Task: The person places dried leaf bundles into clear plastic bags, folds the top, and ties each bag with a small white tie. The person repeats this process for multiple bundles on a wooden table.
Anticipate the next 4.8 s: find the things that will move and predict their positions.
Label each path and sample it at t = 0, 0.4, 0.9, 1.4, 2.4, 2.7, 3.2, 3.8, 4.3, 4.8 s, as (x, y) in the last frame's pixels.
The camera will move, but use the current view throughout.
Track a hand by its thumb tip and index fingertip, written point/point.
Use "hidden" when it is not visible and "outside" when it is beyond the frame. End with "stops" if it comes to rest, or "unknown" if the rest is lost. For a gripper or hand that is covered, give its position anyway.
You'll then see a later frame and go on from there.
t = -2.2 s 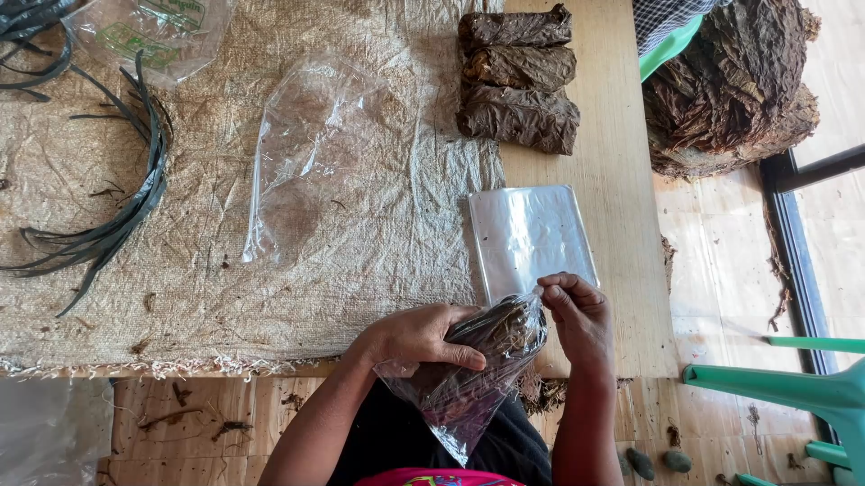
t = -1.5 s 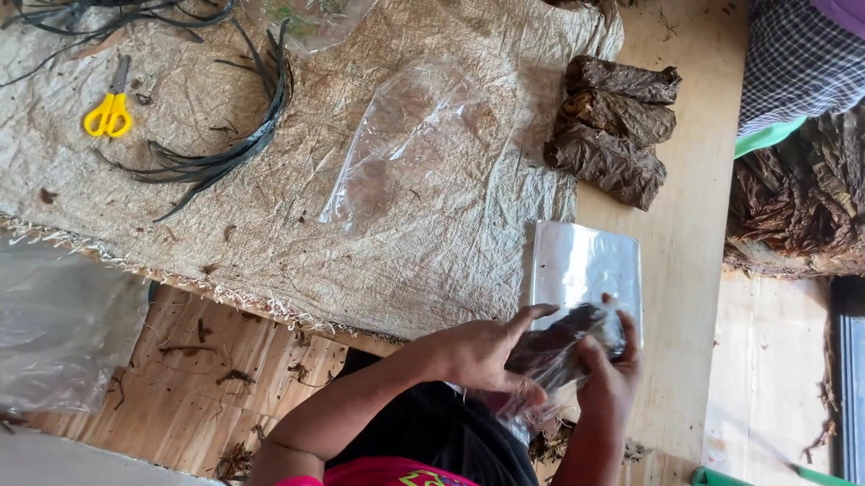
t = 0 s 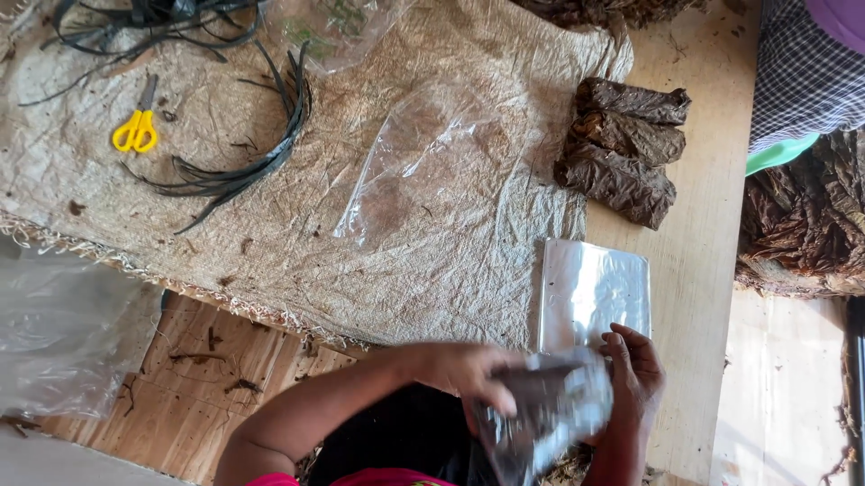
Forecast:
crumpled clear plastic bag: (412, 159) (412, 159) (412, 159) (412, 159) (412, 159) (429, 162) (522, 172) (503, 197) (498, 310) (493, 253)
left hand: (510, 411)/(543, 389) (357, 72)/(295, 14) (499, 249)/(515, 232) (544, 221)/(549, 205) (494, 221)/(484, 176) (416, 212)/(429, 186) (504, 187)/(510, 182) (485, 183)/(495, 169) (524, 282)/(550, 281) (460, 181)/(466, 152)
right hand: (615, 335)/(613, 328) (610, 337)/(609, 329) (608, 335)/(606, 328) (605, 337)/(605, 329) (583, 342)/(604, 324) (590, 344)/(608, 326) (582, 305)/(579, 260) (565, 286)/(566, 258) (705, 327)/(632, 270) (637, 299)/(582, 253)

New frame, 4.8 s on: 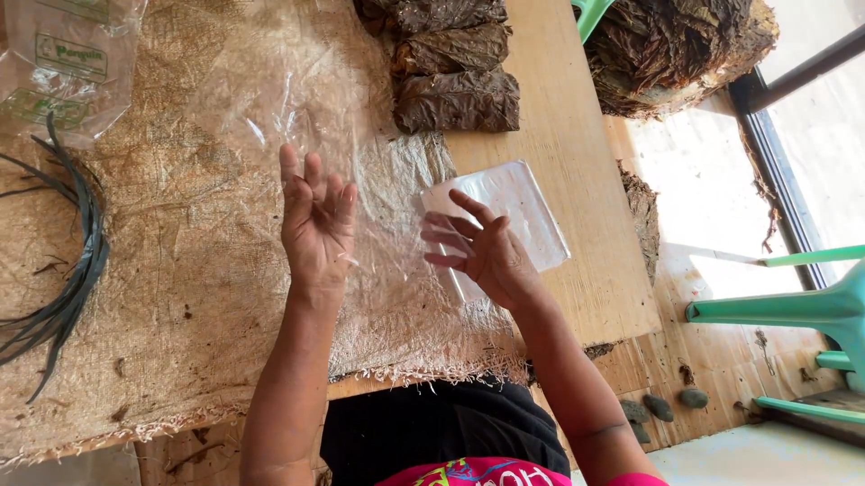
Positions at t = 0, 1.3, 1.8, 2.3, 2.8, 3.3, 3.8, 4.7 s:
crumpled clear plastic bag: (372, 236) (342, 185) (347, 269) (454, 308) (435, 328) (423, 368) (397, 296) (397, 302)
left hand: (297, 185)/(289, 149) (251, 171)/(252, 162) (213, 226)/(78, 250) (436, 329)/(417, 326) (388, 350)/(381, 343) (385, 366)/(373, 370) (325, 280)/(319, 284) (336, 272)/(346, 257)
right hand: (510, 217)/(453, 192) (473, 217)/(468, 249) (462, 266)/(452, 272) (514, 271)/(498, 283) (446, 380)/(485, 287) (462, 370)/(476, 359) (498, 290)/(486, 287) (528, 255)/(542, 234)

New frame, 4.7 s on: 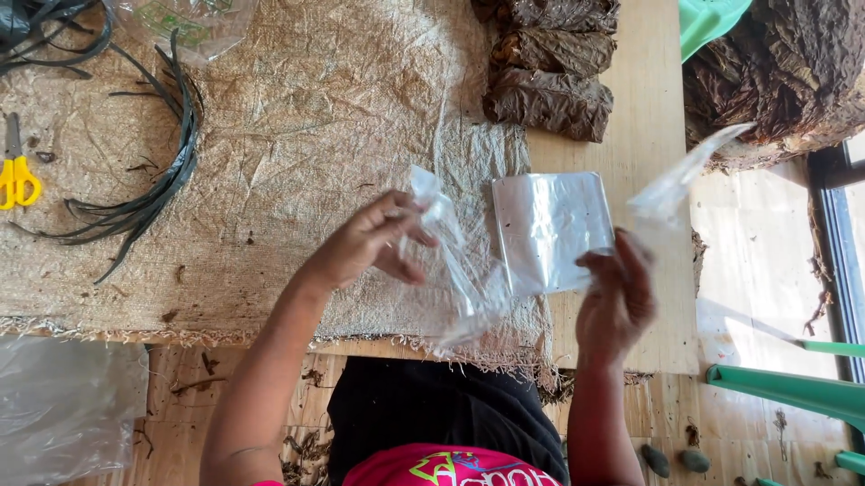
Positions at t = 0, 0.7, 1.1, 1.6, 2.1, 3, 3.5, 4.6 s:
crumpled clear plastic bag: (459, 270) (468, 297) (466, 337) (475, 322) (477, 302) (497, 312) (443, 317) (443, 282)
torn strip of clear plastic: (676, 182) (528, 193) (568, 193) (501, 206) (518, 192) (712, 242) (521, 256) hidden
left hand: (411, 227)/(423, 215) (464, 235)/(481, 215) (472, 262)/(474, 263) (474, 281)/(451, 268) (472, 288)/(481, 243) (425, 294)/(433, 302) (434, 295)/(448, 293) (373, 213)/(390, 208)
right hand: (595, 257)/(618, 238) (491, 247)/(504, 243) (521, 263)/(524, 210) (463, 279)/(475, 269) (504, 249)/(497, 240) (773, 370)/(727, 268) (466, 352)/(470, 338) (509, 363)/(506, 345)

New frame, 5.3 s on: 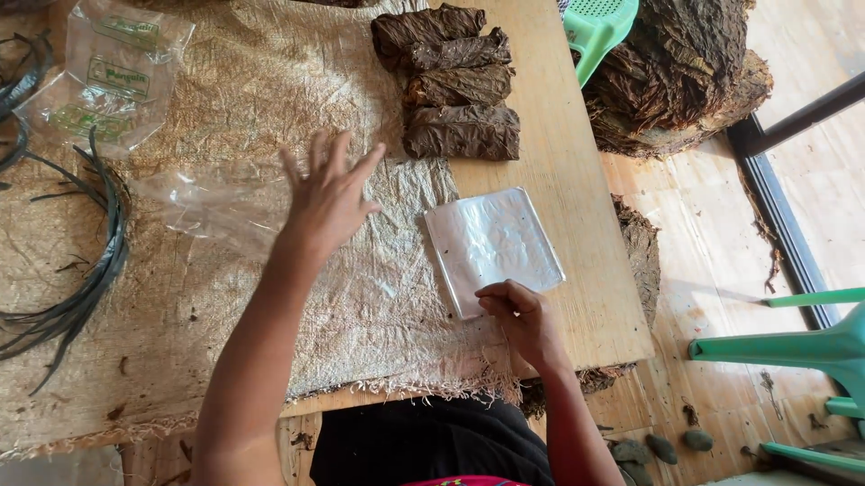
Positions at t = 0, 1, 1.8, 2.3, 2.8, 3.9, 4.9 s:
rolled dried leaf bundle: (462, 132) (476, 122) (537, 317) (541, 277) (482, 256) (515, 270) (481, 245)
left hand: (374, 203)/(379, 146) (450, 154)/(467, 114) (493, 333)/(525, 332) (498, 336)/(496, 275) (479, 297)/(455, 254) (404, 201)/(404, 194) (435, 251)/(433, 243)
right hand: (480, 301)/(479, 294) (482, 290)/(481, 290) (618, 329)/(538, 257) (664, 318)/(591, 227) (492, 289)/(501, 249) (523, 271)/(505, 254) (480, 256)/(480, 229)

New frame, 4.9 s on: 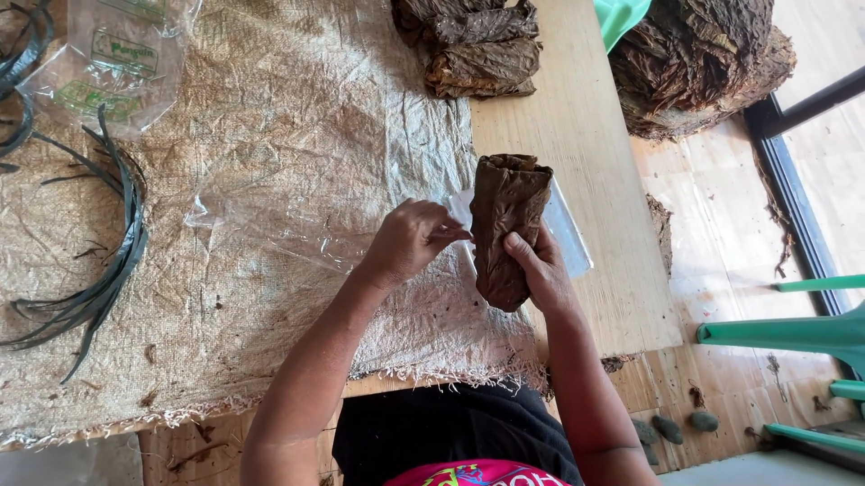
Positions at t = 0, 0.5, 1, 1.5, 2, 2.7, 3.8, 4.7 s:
rolled dried leaf bundle: (508, 227) (481, 251) (500, 240) (484, 253) (478, 250) (480, 260) (483, 256) (480, 249)
smooth clear plastic bag: (459, 216) (433, 246) (443, 248) (407, 136) (415, 147) (446, 144) (441, 184) (468, 166)
left hand: (461, 233)/(458, 225) (468, 238)/(455, 237) (436, 248)/(430, 261) (397, 224)/(408, 218) (419, 240)/(439, 188) (443, 229)/(478, 213) (515, 286)/(537, 268) (483, 232)/(469, 206)
right hand: (508, 237)/(507, 210) (487, 279)/(483, 246) (507, 268)/(498, 239) (494, 283)/(486, 249) (480, 266)/(478, 224) (473, 264)/(467, 241) (491, 257)/(490, 241) (475, 250)/(477, 243)

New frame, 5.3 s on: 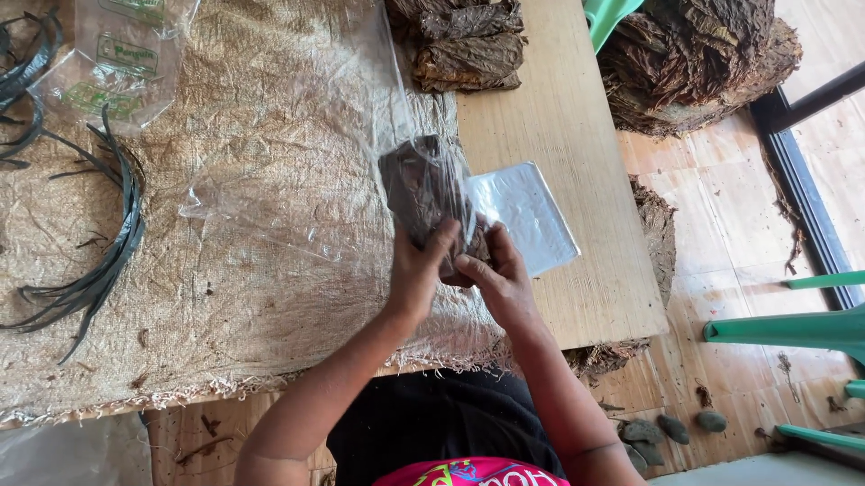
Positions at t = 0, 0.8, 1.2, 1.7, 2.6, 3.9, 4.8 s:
rolled dried leaf bundle: (432, 207) (411, 265) (418, 250) (425, 245) (388, 316) (445, 287) (429, 280)
smooth clear plastic bag: (426, 155) (385, 242) (425, 240) (445, 258) (413, 324) (474, 311) (461, 296)
left hand: (467, 216)/(440, 197) (402, 229)/(372, 228) (462, 264)/(417, 239) (467, 280)/(423, 259) (334, 323)/(330, 300) (452, 318)/(431, 272) (342, 308)/(330, 262)
right hand: (460, 259)/(471, 217) (445, 306)/(443, 280) (444, 304)/(434, 286) (464, 327)/(504, 276) (438, 361)/(425, 318) (479, 325)/(480, 290) (478, 317)/(486, 284)

